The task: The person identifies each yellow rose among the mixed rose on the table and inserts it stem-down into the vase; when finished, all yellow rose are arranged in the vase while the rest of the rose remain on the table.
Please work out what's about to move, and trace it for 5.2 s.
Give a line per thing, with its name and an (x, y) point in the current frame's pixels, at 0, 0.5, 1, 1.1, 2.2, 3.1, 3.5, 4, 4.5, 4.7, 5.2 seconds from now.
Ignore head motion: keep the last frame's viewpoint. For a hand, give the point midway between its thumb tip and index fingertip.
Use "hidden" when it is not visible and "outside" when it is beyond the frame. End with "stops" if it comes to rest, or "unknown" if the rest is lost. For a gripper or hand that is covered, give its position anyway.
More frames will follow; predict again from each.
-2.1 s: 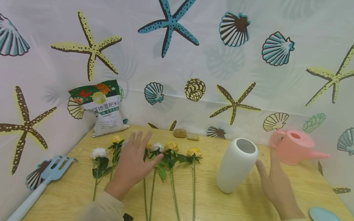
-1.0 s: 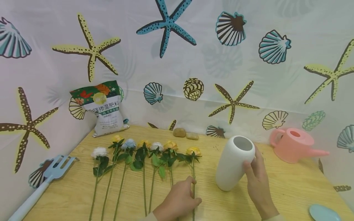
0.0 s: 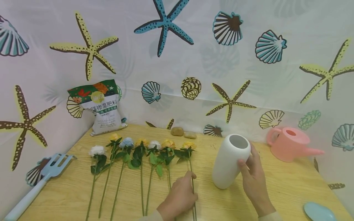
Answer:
yellow rose: (189, 147) (170, 124) (142, 121) (140, 120) (139, 106) (188, 86) (202, 86) (192, 100) (220, 110) (245, 130) (255, 128)
left hand: (191, 182) (186, 153) (174, 140) (174, 137) (192, 125) (217, 127) (220, 127) (214, 124) (222, 132) (221, 132) (216, 132)

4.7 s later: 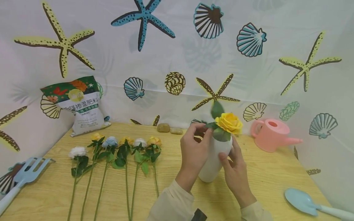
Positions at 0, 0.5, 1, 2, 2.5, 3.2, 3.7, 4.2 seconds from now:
yellow rose: (228, 124) (237, 122) stops
yellow rose: (154, 142) (154, 142) (154, 143) (153, 144) (158, 141) (135, 117) (121, 105) (112, 103)
left hand: (204, 127) (199, 128) (163, 140) (152, 167) (152, 166) (153, 139) (156, 126) (157, 121)

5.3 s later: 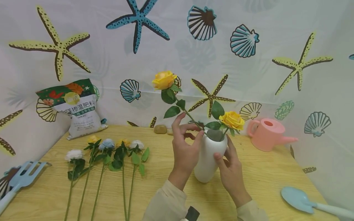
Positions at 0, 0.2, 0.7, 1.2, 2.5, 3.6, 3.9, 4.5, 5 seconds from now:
yellow rose: (165, 81) (185, 78) (173, 98) (182, 99) (206, 124) stops
yellow rose: (123, 144) (123, 144) (123, 144) (123, 144) (123, 144) (122, 145) (122, 145) (123, 120) (131, 99)
left hand: (189, 121) (196, 124) (199, 127) (197, 126) (182, 136) (124, 163) (121, 164) (127, 147) (153, 130)

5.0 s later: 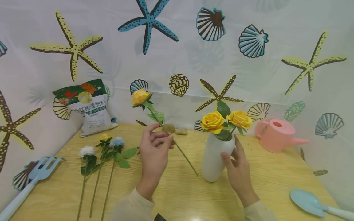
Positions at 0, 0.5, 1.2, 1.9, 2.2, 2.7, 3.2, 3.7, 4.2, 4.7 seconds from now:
yellow rose: (141, 98) (132, 102) (145, 96) (179, 98) (191, 103) (197, 107) (205, 113) (209, 115) (212, 118) (212, 119)
left hand: (162, 128) (172, 119) (183, 117) (201, 124) (204, 126) (199, 115) (206, 123) (208, 125) (210, 127) (205, 131)

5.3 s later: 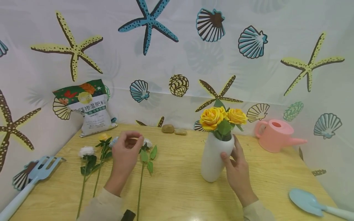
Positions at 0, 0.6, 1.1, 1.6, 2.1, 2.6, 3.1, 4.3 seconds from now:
yellow rose: (104, 138) (104, 138) (103, 138) (99, 130) (109, 100) (134, 86) (147, 86) (200, 100)
left hand: (140, 134) (106, 149) (104, 156) (103, 151) (124, 132) (167, 125) (188, 120) (213, 126)

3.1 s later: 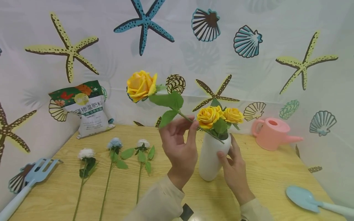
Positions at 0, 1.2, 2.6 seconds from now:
yellow rose: (142, 86) (194, 99) (219, 112)
left hand: (184, 119) (208, 125) (217, 136)

